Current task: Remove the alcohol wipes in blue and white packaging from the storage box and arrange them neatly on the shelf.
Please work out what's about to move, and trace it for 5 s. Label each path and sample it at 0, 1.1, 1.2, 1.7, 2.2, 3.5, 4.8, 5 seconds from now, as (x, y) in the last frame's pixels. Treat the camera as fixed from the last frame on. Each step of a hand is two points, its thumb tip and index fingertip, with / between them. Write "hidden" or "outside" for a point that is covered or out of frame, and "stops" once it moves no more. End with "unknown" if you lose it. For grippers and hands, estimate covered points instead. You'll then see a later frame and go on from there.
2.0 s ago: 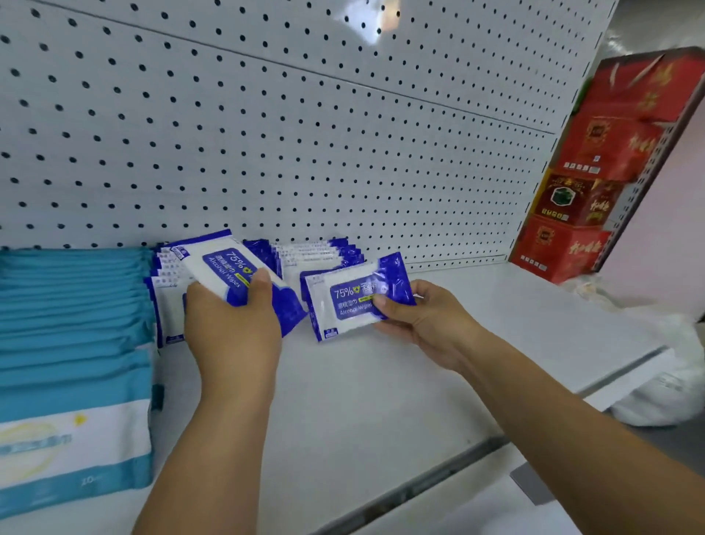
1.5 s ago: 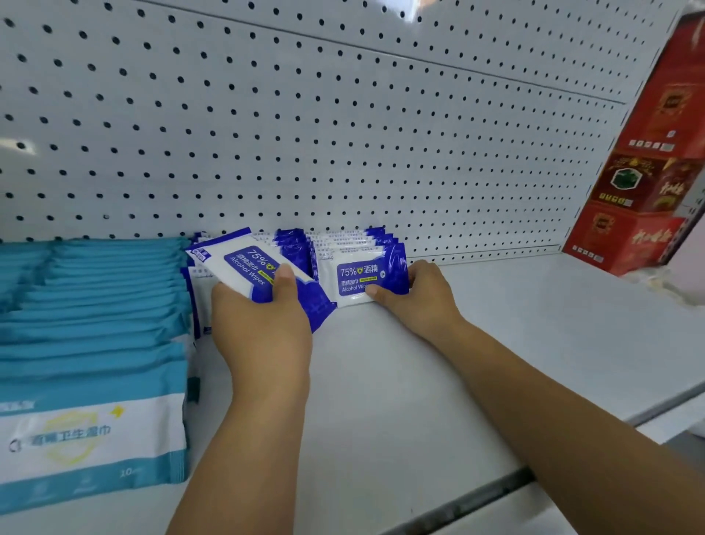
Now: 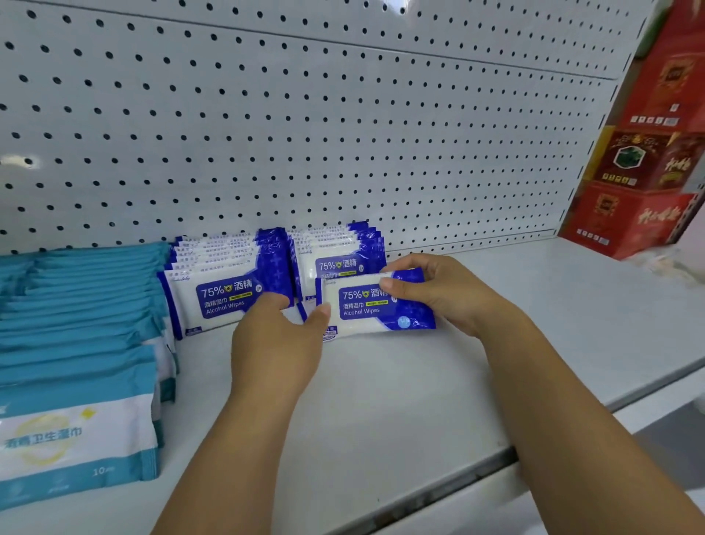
blue and white alcohol wipes pack: (341, 306) (343, 283) (342, 277) hidden hidden hidden hidden hidden
blue and white alcohol wipes pack: (374, 302) (350, 304) (350, 301) (352, 290) (341, 274) (358, 275) stops
left hand: (324, 296)/(302, 306) (326, 308)/(308, 291) (324, 308)/(303, 292) (329, 338)/(295, 315) (337, 340)/(296, 325) (686, 487)/(636, 405) outside/(584, 514) outside/(582, 514)
right hand: (380, 285)/(386, 274) (363, 321)/(368, 251) (361, 319)/(368, 239) (356, 292)/(357, 252) (341, 290)/(349, 245) outside outside outside

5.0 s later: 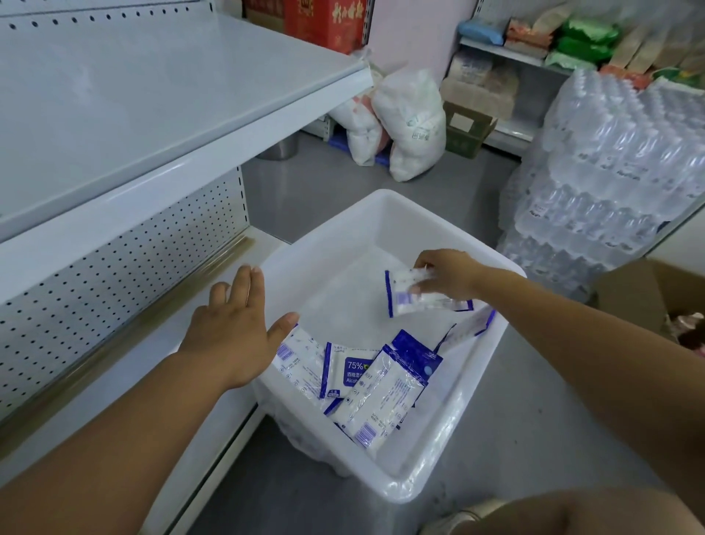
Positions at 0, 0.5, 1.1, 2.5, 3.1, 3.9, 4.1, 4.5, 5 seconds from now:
blue and white alcohol wipes pack: (426, 291) (375, 406) (379, 346) hidden hidden hidden hidden hidden hidden
blue and white alcohol wipes pack: (387, 390) hidden hidden outside outside outside outside stops
left hand: (294, 311)/(254, 264) (292, 309)/(255, 264) (305, 278)/(269, 257) outside outside unknown
right hand: (408, 290)/(418, 274) (377, 410)/(359, 375) (383, 346)/(381, 325) outside outside outside outside outside outside

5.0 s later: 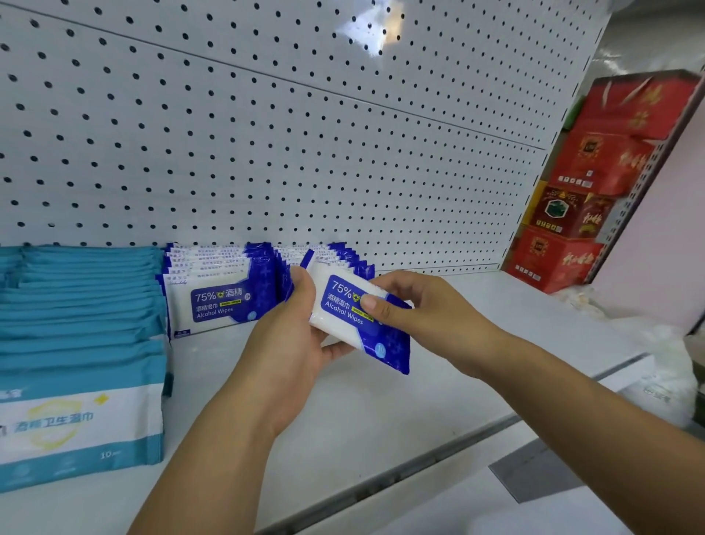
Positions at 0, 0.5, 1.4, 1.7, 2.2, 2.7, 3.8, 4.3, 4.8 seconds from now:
blue and white alcohol wipes pack: (357, 312) (315, 302) (245, 304) stops
blue and white alcohol wipes pack: (351, 285) (351, 285) (351, 285) (336, 297) (329, 288) stops
blue and white alcohol wipes pack: outside outside outside outside outside outside outside outside (698, 507)
left hand: (305, 265)/(348, 275) (236, 274)/(217, 268) (176, 297)/(132, 290) (263, 287)/(238, 269) (512, 375)/(483, 332) outside/(605, 506) outside/(498, 498) (621, 534)/(565, 494) (619, 448)/(617, 453)
right hand: (362, 297)/(361, 293) (316, 293)/(322, 284) (232, 305)/(237, 268) (304, 319)/(306, 282) (529, 379)/(525, 325) outside/(699, 530) outside outside outside/(678, 470)

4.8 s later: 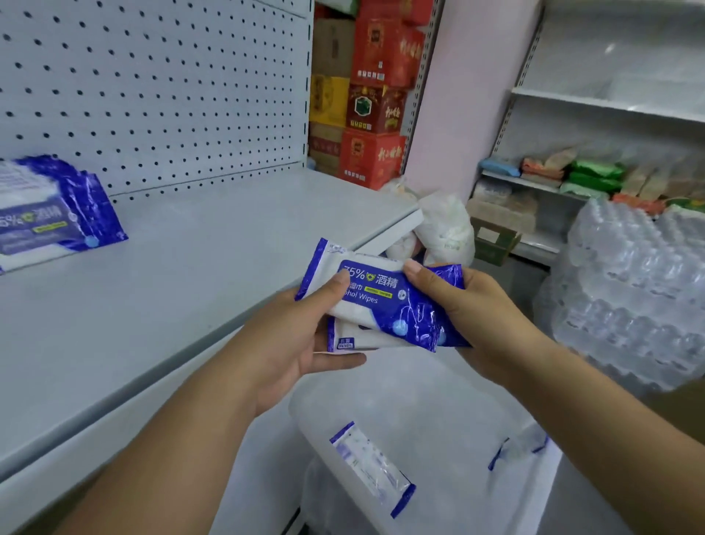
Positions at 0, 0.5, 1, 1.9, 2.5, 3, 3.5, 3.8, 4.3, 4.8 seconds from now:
blue and white alcohol wipes pack: (372, 293) (267, 228) (108, 211) outside outside outside outside outside outside outside
blue and white alcohol wipes pack: (394, 329) (249, 274) outside outside outside outside outside outside outside outside
left hand: (350, 278)/(361, 285) (282, 218)/(263, 238) outside outside outside outside outside outside outside outside
right hand: (408, 270)/(402, 280) (313, 246)/(325, 239) (188, 225)/(220, 211) (46, 229)/(79, 184) (48, 248)/(92, 179) (34, 256)/(79, 173) (26, 253)/(75, 174) (24, 266)/(72, 176) (13, 266)/(57, 175) (18, 268)/(55, 179)

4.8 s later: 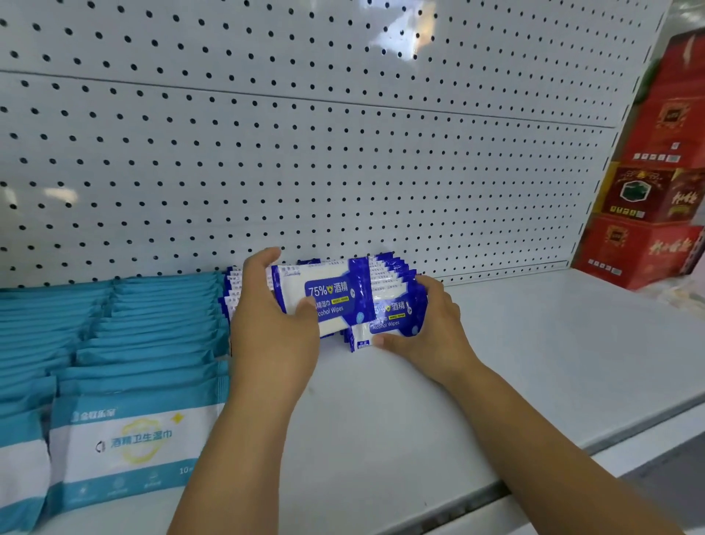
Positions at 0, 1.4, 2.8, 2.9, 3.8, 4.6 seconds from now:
blue and white alcohol wipes pack: (389, 313) (370, 311) (378, 309) (380, 310) (383, 304) (383, 304)
blue and white alcohol wipes pack: (323, 296) (280, 326) (287, 320) (293, 319) hidden hidden
left hand: (304, 296)/(286, 251) (291, 345)/(271, 288) (320, 347)/(318, 279) (334, 341)/(324, 287) outside outside
right hand: (374, 337)/(408, 278) (380, 330)/(409, 274) (382, 329)/(412, 278) (390, 316)/(418, 275) outside outside

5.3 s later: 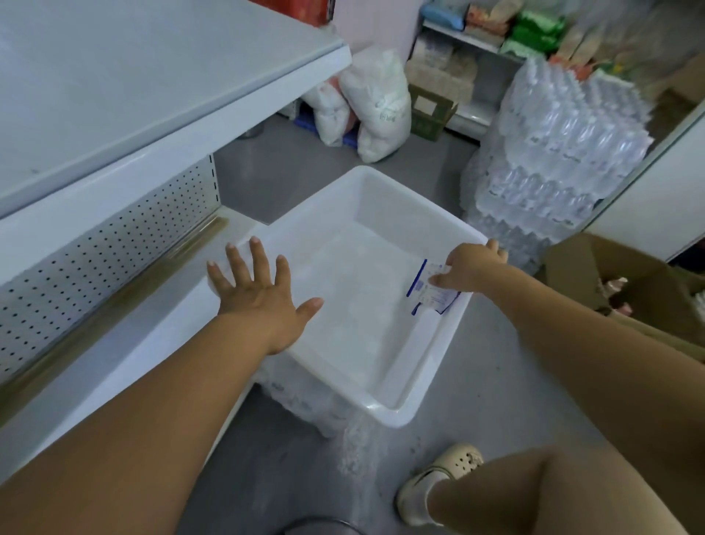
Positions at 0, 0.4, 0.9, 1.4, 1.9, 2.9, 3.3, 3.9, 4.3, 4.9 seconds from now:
blue and white alcohol wipes pack: (435, 286) (422, 290) (387, 256) (318, 146) outside hidden outside outside outside hidden
blue and white alcohol wipes pack: (432, 306) (429, 308) (382, 273) (274, 162) hidden hidden hidden hidden hidden hidden
left hand: (319, 293)/(278, 249) (318, 290)/(276, 249) (313, 285)/(242, 251) (286, 157)/(291, 153) outside unknown
right hand: (427, 278)/(450, 275) (418, 289)/(439, 282) (390, 253)/(405, 256) (342, 146)/(337, 165) outside outside outside outside outside unknown

